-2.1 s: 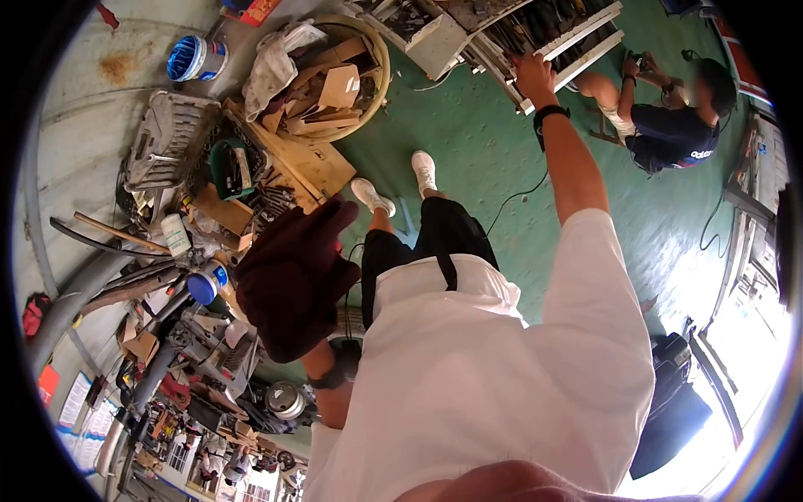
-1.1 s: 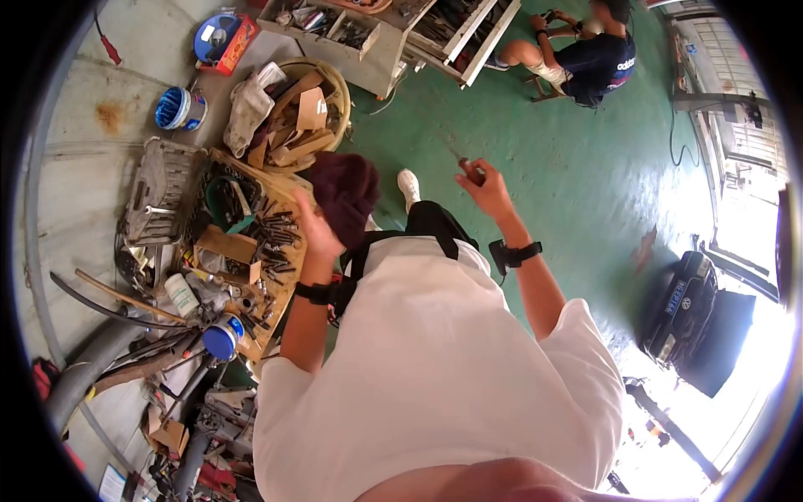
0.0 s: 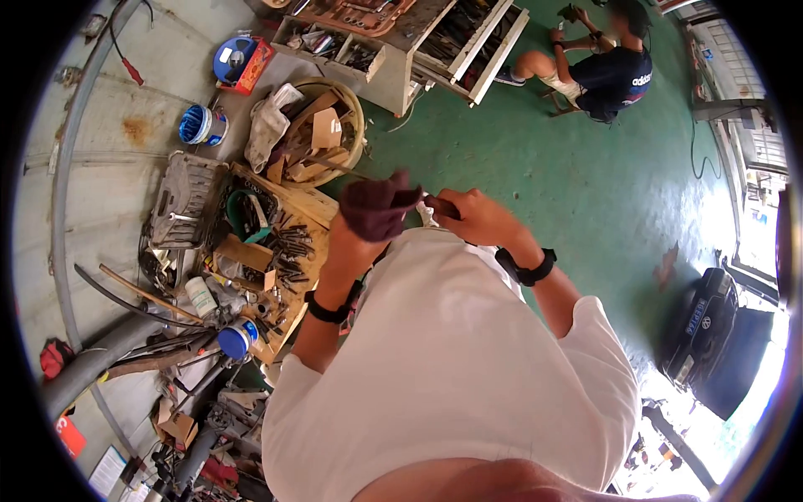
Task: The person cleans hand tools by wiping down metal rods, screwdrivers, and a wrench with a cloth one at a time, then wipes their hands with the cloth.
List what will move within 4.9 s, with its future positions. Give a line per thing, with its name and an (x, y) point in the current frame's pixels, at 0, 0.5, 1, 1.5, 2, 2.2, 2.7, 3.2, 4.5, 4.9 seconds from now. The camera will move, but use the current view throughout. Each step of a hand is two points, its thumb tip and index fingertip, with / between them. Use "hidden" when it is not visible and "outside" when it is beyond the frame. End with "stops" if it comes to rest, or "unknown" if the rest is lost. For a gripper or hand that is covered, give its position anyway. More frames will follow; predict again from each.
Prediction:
dark maroon cloth: (376, 207) (398, 195) (331, 160) (407, 176) (354, 167) (392, 171) (355, 178) (347, 156) (233, 165) (430, 187)
long red-handled screwdriver: (376, 184) (389, 195) (399, 187) (424, 201) (409, 194) (426, 196) (424, 201) (427, 125) (437, 190) (446, 200)
left hand: (396, 219)/(395, 200) (390, 218)/(401, 193) (320, 178)/(326, 155) (407, 195)/(397, 179) (345, 174)/(340, 161) (384, 177)/(377, 167) (332, 184)/(330, 166) (353, 146)/(352, 136) (210, 166)/(231, 138) (436, 212)/(441, 198)
right hand: (440, 217)/(439, 208) (419, 227)/(428, 217) (461, 219)/(461, 208) (442, 217)/(446, 208) (467, 219)/(469, 214) (446, 213)/(452, 206) (495, 230)/(500, 222) (470, 199)/(480, 197) (506, 229)/(512, 230) (463, 216)/(474, 209)

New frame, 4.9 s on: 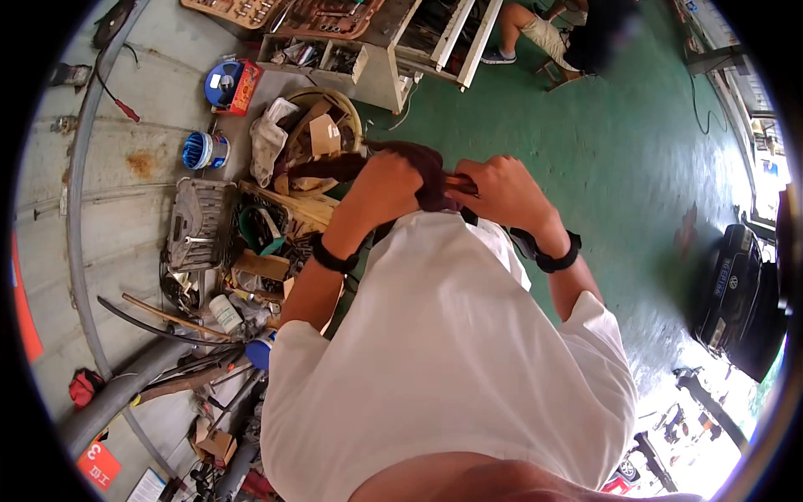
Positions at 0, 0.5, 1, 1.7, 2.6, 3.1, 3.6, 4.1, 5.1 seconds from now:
dark maroon cloth: (417, 169) (379, 159) (334, 153) (418, 144) (412, 217) (333, 197) (356, 183) (393, 179) (393, 234)
long red-handled screwdriver: (433, 178) (436, 173) (456, 167) (474, 165) (362, 180) (363, 206) (373, 190) (416, 234) (398, 217)
left hand: (426, 193)/(429, 178) (378, 177)/(360, 170) (332, 166)/(319, 153) (415, 161)/(412, 125) (401, 213)/(411, 197) (325, 180)/(317, 174) (369, 171)/(353, 152) (355, 210)/(358, 146) (400, 250)/(397, 229)
right hand: (452, 192)/(463, 183) (496, 190)/(507, 183) (532, 194)/(541, 186) (479, 180)/(483, 173) (425, 225)/(441, 222) (413, 241)/(423, 238) (429, 232)/(426, 257) (409, 225)/(411, 233) (409, 221)/(394, 210)

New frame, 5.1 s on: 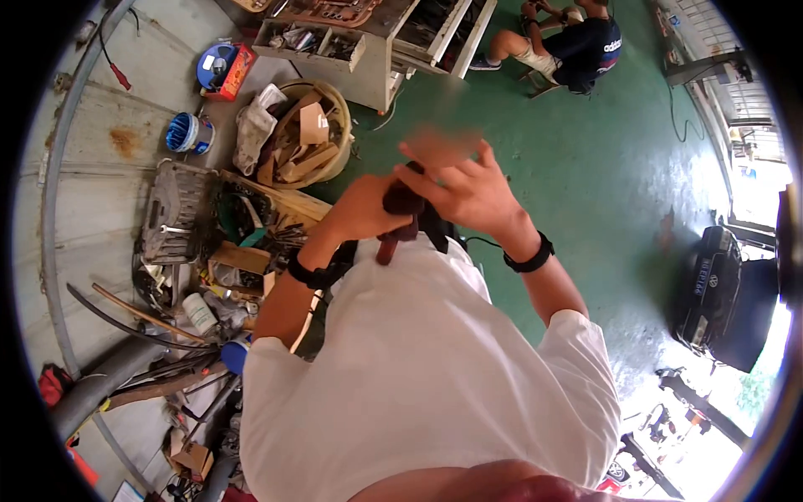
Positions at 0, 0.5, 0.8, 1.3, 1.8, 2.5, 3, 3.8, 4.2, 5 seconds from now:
dark maroon cloth: (401, 201) (416, 201) (407, 193) (397, 222) (394, 207) (387, 203) (395, 211) (382, 197) (386, 210) (404, 207)
long red-handled screwdriver: (414, 176) (454, 192) (456, 201) (445, 215) (435, 220) (454, 205) (458, 203) (457, 204) (453, 201) (458, 211)
left hand: (410, 217)/(406, 197) (404, 220)/(406, 183) (394, 226)/(416, 211) (389, 217)/(397, 193) (396, 223)/(408, 210) (371, 222)/(373, 202) (394, 219)/(407, 180) (362, 207)/(383, 188) (384, 197)/(380, 178) (412, 226)/(436, 196)
right hand: (432, 173)/(417, 159) (444, 200)/(458, 190) (445, 207)/(472, 207) (423, 218)/(449, 219) (417, 221)/(444, 226) (449, 209)/(475, 218) (444, 208)/(475, 210) (449, 205)/(473, 211) (447, 202)/(474, 207) (447, 212)/(472, 220)

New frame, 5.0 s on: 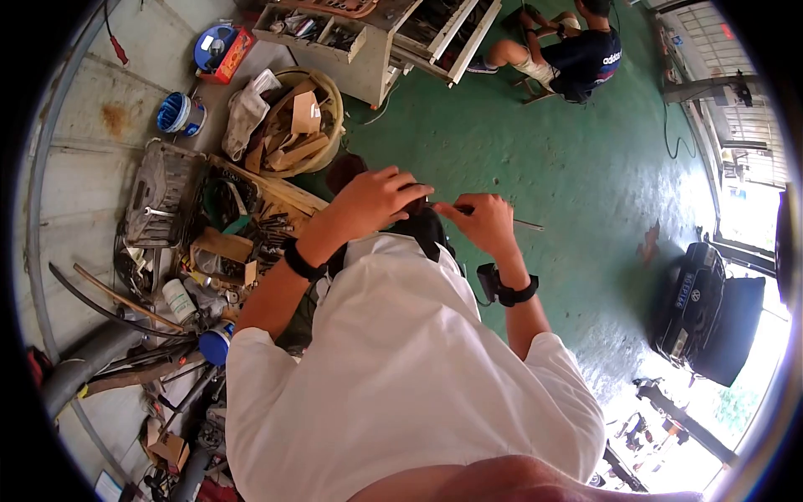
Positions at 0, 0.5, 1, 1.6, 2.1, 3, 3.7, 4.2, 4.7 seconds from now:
dark maroon cloth: (395, 201) (401, 182) (400, 192) (390, 202) (397, 197) (429, 164) (398, 169) (392, 190) (387, 170)
long red-handled screwdriver: (449, 208) (454, 202) (458, 196) (462, 208) (467, 211) (469, 187) (443, 191) (449, 196) (440, 196)
left hand: (402, 221)/(429, 191) (377, 199)/(405, 176) (391, 210)/(397, 178) (383, 214)/(391, 169) (364, 201)/(386, 172) (431, 188)/(440, 164) (399, 191)/(425, 165) (358, 197)/(385, 180) (365, 159)/(394, 142)
right hand: (438, 208)/(463, 218) (447, 206)/(470, 213) (449, 202)/(475, 202) (453, 208)/(477, 212) (456, 209)/(479, 219) (456, 182)/(469, 191) (439, 189)/(445, 193) (447, 200)/(458, 207) (425, 195)/(438, 198)

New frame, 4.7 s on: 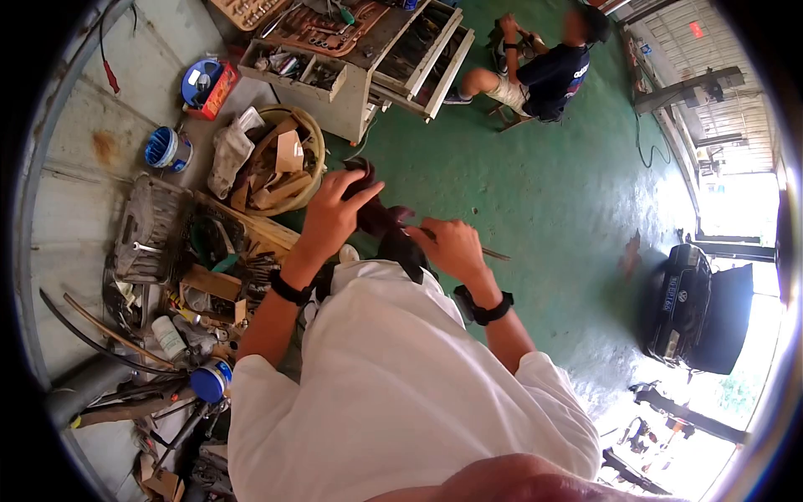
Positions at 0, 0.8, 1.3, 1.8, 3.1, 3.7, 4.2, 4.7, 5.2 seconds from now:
dark maroon cloth: (374, 211) (373, 194) (395, 217) (383, 224) (302, 184) (346, 199) (316, 220) (281, 196) (277, 191)
long red-handled screwdriver: (424, 232) (415, 233) (422, 243) (425, 232) (449, 180) (386, 218) (395, 244) (385, 220) (374, 238)
left hand: (353, 201)/(379, 183) (363, 187)/(377, 168) (390, 214)/(399, 190) (379, 244)/(393, 209) (281, 210)/(290, 178) (349, 232)/(351, 190) (314, 233)/(311, 187) (252, 171)/(270, 164) (251, 196)/(267, 173)
right hand: (410, 232)/(421, 234) (408, 233)/(422, 239) (409, 239)/(422, 245) (410, 233)/(431, 236) (464, 200)/(476, 220) (398, 231)/(403, 246) (397, 237)/(420, 255) (393, 231)/(412, 237) (386, 242)/(407, 258)

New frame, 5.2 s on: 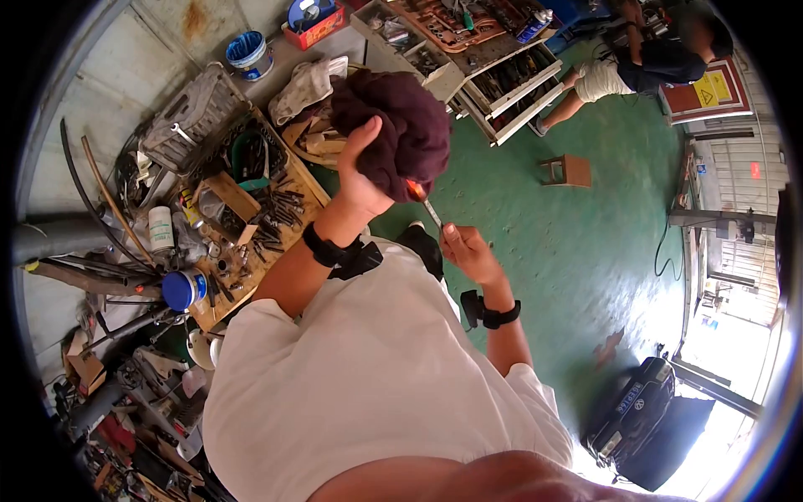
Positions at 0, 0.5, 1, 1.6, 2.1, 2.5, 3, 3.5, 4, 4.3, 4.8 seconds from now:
dark maroon cloth: (399, 128) (439, 176) (446, 186) (472, 218) (448, 215) (411, 190) (438, 217) (374, 112) (518, 170) (529, 205) (530, 188)
long red-handled screwdriver: (434, 217) (449, 207) (460, 208) (489, 219) (480, 236) (454, 230) (462, 240) (545, 229) (517, 194) (515, 209) (518, 185)
left hand: (374, 119)/(397, 109) (448, 195)/(451, 164) (463, 223)/(465, 148) (466, 246)/(484, 200) (432, 226)/(458, 198) (392, 199)/(417, 172) (412, 219)/(439, 197) (380, 137)/(383, 104) (513, 179)/(507, 153) (519, 224)/(549, 192) (519, 211)/(544, 185)
right hand: (445, 225)/(453, 248) (458, 219)/(459, 244) (455, 234)/(456, 232) (468, 234)/(494, 215) (519, 253)/(528, 256) (504, 266)/(508, 256) (481, 265)/(497, 274) (572, 267)/(582, 271) (539, 224)/(543, 229) (539, 231)/(545, 236) (552, 224)/(556, 226)

